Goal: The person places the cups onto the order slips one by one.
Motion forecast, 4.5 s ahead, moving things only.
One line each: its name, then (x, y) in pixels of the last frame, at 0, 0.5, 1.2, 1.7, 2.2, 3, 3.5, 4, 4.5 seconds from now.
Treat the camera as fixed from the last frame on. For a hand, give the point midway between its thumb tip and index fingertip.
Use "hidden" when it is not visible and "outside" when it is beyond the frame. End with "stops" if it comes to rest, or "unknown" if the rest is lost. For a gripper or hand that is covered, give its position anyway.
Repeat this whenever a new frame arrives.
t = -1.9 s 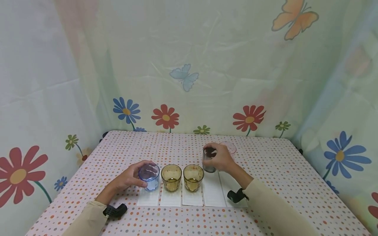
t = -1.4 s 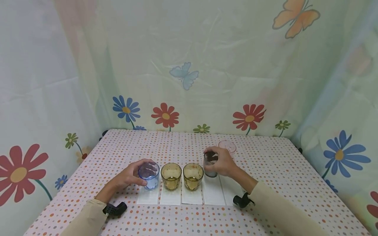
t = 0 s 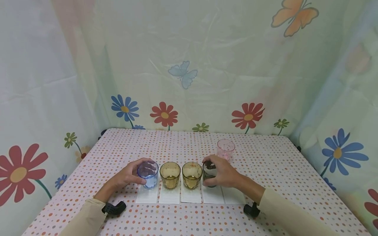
right hand: (210, 173) (210, 172) (211, 168) (213, 163) (216, 158) (224, 147) (226, 144) (228, 141) (230, 139)

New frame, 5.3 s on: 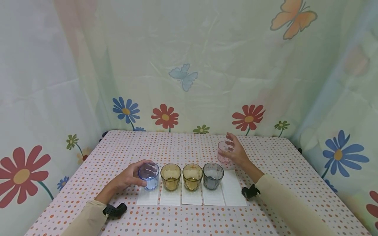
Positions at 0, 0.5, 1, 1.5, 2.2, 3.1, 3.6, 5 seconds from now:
pink glass cup: (225, 152) (225, 152) (226, 152) (225, 152) (225, 153) (225, 152) (227, 154) (232, 169)
right hand: (231, 142) (231, 143) (229, 144) (228, 147) (228, 148) (229, 146) (229, 149) (235, 163)

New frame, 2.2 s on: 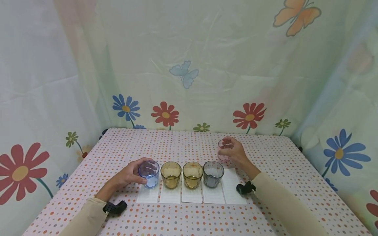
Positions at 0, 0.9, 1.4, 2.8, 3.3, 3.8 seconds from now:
pink glass cup: (226, 151) (226, 151) (227, 153) (233, 167) (233, 171) (233, 174)
right hand: (229, 146) (229, 145) (230, 148) (235, 161) (235, 166) (234, 170)

